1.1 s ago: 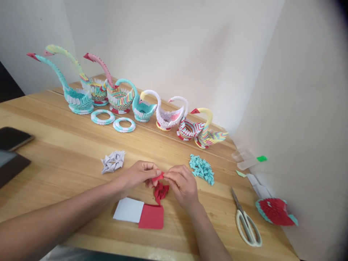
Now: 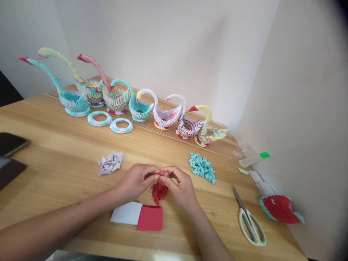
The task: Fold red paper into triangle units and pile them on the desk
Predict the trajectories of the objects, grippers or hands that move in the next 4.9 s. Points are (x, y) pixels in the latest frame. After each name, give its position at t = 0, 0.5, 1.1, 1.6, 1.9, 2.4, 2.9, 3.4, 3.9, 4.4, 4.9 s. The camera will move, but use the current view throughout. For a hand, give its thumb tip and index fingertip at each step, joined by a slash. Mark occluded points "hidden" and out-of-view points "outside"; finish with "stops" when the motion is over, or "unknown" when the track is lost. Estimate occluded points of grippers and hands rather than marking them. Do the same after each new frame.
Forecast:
small folded red paper piece: (160, 174) (163, 175) (164, 177) (162, 177) (165, 176) (165, 179) (163, 175) (164, 173) stops
right hand: (162, 177)/(160, 172) (162, 174)/(161, 176) (167, 172)/(166, 180) (165, 173)/(167, 181) (169, 170)/(168, 179) (167, 173)/(167, 183) (165, 172)/(167, 183) (162, 176)/(163, 178) (166, 169)/(165, 177) (161, 173)/(163, 179) (166, 168)/(162, 178)

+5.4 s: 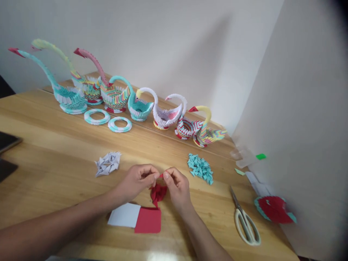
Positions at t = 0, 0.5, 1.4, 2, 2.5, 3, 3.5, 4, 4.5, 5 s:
small folded red paper piece: (162, 175) (162, 170) (170, 164) (169, 164) (168, 166) (167, 170) stops
left hand: (159, 176)/(154, 182) (154, 171)/(152, 177) (154, 176)/(154, 183) (155, 174)/(155, 179) (156, 172)/(153, 178) (159, 174)/(152, 180) (158, 176)/(152, 180) stops
right hand: (165, 172)/(164, 181) (175, 166)/(162, 171) (173, 162)/(171, 169) (172, 162)/(170, 169) (170, 162)/(169, 169) (169, 166)/(168, 173) (168, 165)/(167, 173) (168, 165)/(167, 173) (168, 165)/(167, 173) (168, 167)/(168, 175)

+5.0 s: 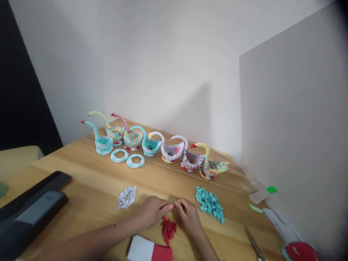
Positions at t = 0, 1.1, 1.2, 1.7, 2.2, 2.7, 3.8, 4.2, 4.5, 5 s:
small folded red paper piece: (174, 206) (177, 197) (178, 194) (175, 197) (175, 199) (175, 196) stops
right hand: (176, 201)/(176, 210) (180, 192)/(179, 203) (183, 190)/(177, 200) (175, 195)/(174, 202) (176, 197)/(176, 204) (175, 194)/(176, 203) (178, 195)/(176, 194) (177, 196)/(175, 192) stops

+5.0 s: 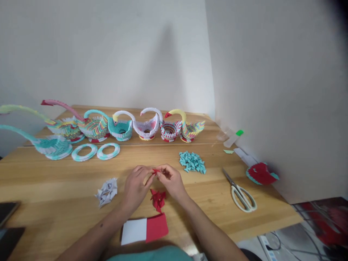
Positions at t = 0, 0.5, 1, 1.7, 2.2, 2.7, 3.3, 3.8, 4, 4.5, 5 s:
left hand: (153, 174)/(155, 173) (153, 175)/(155, 174) (153, 175)/(154, 175) (152, 172)/(152, 173) (153, 172)/(153, 178) (155, 173)/(153, 180) (156, 173)/(153, 178) (155, 173)/(154, 173) (156, 176)/(156, 169) (152, 178)/(159, 170) (153, 174)/(153, 165)

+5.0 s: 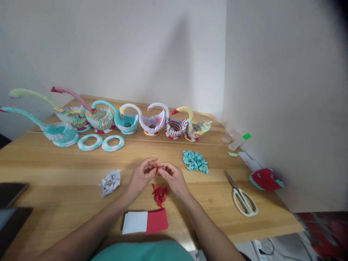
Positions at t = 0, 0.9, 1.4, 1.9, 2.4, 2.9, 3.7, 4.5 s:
left hand: (157, 170)/(157, 160) (155, 172)/(163, 166) (157, 168)/(155, 155) (159, 170)/(161, 166) (157, 169)/(158, 169) (156, 173)/(156, 175) stops
right hand: (159, 170)/(156, 167) (161, 169)/(160, 168) (164, 167)/(164, 166) (164, 168)/(164, 167) (160, 171)/(157, 162) (159, 169)/(160, 171) stops

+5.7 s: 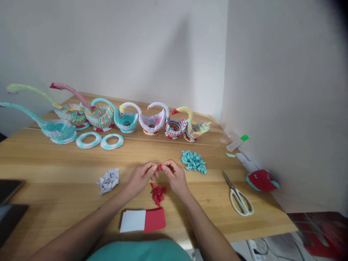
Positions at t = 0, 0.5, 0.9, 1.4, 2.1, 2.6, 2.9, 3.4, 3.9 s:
left hand: (157, 168)/(157, 175) (158, 167)/(156, 172) (159, 170)/(159, 168) (157, 169)/(160, 169) (159, 171)/(160, 170) (158, 170)/(160, 172) (157, 169)/(159, 172) (157, 165)/(157, 169) (155, 166)/(154, 166)
right hand: (162, 166)/(161, 169) (162, 168)/(157, 169) (163, 167)/(159, 165) (163, 167)/(161, 169) (163, 168)/(161, 169) (163, 168)/(160, 172) (161, 169)/(160, 171) (162, 169)/(159, 170) (157, 171)/(157, 174)

